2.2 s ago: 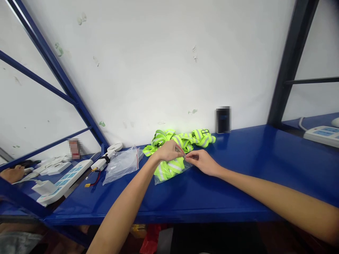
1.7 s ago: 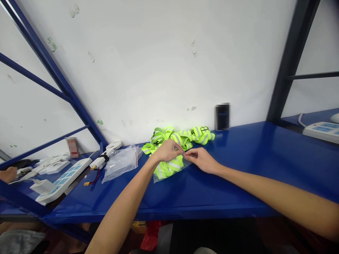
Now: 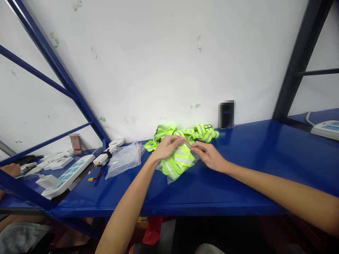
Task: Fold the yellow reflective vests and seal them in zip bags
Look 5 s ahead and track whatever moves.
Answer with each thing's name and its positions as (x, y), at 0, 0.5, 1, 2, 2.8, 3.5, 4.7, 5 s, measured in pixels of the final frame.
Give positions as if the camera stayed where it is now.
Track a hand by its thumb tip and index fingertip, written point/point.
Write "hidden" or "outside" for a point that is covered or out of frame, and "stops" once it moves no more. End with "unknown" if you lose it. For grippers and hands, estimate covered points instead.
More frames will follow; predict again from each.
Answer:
zip bag with folded yellow vest: (177, 161) (165, 151) (154, 147) (140, 141) stops
clear zip bag: (125, 159) (125, 159) (120, 162) (156, 176) (163, 172) stops
yellow reflective strap vest: (164, 132) (164, 132) (164, 132) (163, 139) (170, 115) (197, 150) (199, 150) (201, 153)
left hand: (186, 140)/(189, 145) (143, 136)/(143, 128) (137, 157)/(131, 149) (168, 153)/(173, 149) (160, 143)/(163, 141) (186, 133)/(184, 135) (176, 134)/(174, 133) (183, 134)/(176, 122)
right hand: (192, 148)/(191, 153) (178, 138)/(180, 142) unknown

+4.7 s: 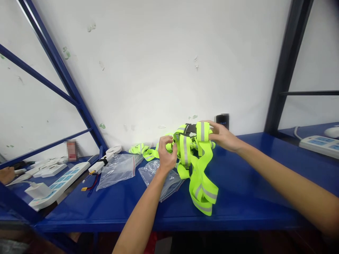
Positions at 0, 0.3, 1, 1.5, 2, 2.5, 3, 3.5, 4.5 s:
yellow reflective strap vest: (197, 161) (199, 164) (197, 171) (200, 171) (194, 175) (201, 169) (197, 174) (197, 177) (196, 172)
left hand: (175, 145)/(173, 143) (181, 145)/(175, 132) (181, 146)/(181, 146) (187, 150)/(186, 146) (177, 143)/(181, 161) (188, 151)/(177, 137) (188, 147)/(191, 145) (185, 150)/(187, 141) (189, 151)/(186, 143)

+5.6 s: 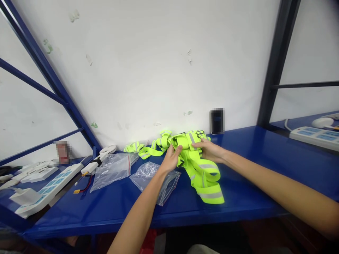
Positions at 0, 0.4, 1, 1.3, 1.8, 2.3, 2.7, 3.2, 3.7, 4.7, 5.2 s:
yellow reflective strap vest: (199, 162) (200, 163) (191, 145) (187, 154) (190, 168) (195, 160) (192, 161) (191, 166) (184, 165) (187, 167) (185, 169)
right hand: (191, 146)/(191, 143) (191, 141)/(195, 136) (189, 113)/(194, 103) (195, 135)/(194, 125) (200, 161)/(189, 153) (202, 166)/(192, 160) (207, 166)/(192, 153) (199, 170)/(190, 154) (198, 170)/(190, 152) unknown

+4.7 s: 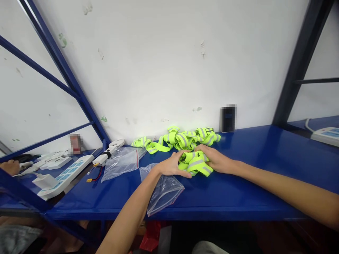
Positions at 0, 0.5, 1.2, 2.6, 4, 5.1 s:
yellow reflective strap vest: (195, 163) (193, 165) (190, 158) (186, 148) (187, 152) (198, 153)
left hand: (190, 178)/(191, 152) (188, 162)/(187, 156) (185, 157)/(184, 152) (185, 152)/(184, 145) (184, 150)/(182, 144) (169, 165)/(176, 152)

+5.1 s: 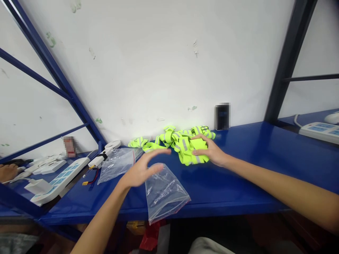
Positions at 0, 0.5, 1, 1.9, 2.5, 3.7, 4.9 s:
clear zip bag: (165, 192) (158, 165) (159, 159) (163, 155) (165, 160) (163, 159) (158, 159)
yellow reflective strap vest: (193, 151) (197, 156) (194, 163) (193, 155) (195, 156) (188, 154) (183, 157)
left hand: (164, 165)/(171, 151) (174, 164)/(175, 163) (172, 156)/(172, 160) (174, 153)/(174, 157) (186, 174)/(184, 155) (191, 169)/(184, 146) (182, 166)/(179, 146)
right hand: (192, 153)/(192, 142) (199, 157)/(194, 146) (195, 162)/(190, 151) (196, 152)/(193, 146) (196, 155)/(194, 146) (187, 153)/(189, 146) (182, 157)/(181, 147)

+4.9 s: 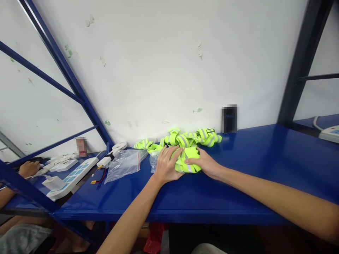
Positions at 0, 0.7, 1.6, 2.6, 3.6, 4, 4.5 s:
clear zip bag: (162, 162) (170, 162) (169, 162) (177, 164) (176, 169) (177, 166) (169, 178)
yellow reflective strap vest: (187, 160) (191, 160) (187, 159) (178, 164) (173, 170) (174, 167) (166, 179)
left hand: (186, 169)/(183, 149) (197, 172)/(191, 148) (195, 172)/(188, 148) (165, 149)/(164, 146) (188, 179)/(183, 163) (194, 171)/(185, 161) (183, 169)/(181, 166)
right hand: (186, 160)/(186, 149) (189, 153)/(192, 149) (188, 158)/(189, 156) (186, 163)/(184, 148) (184, 174)/(185, 154) (188, 172)/(184, 147) (185, 163)/(181, 153)

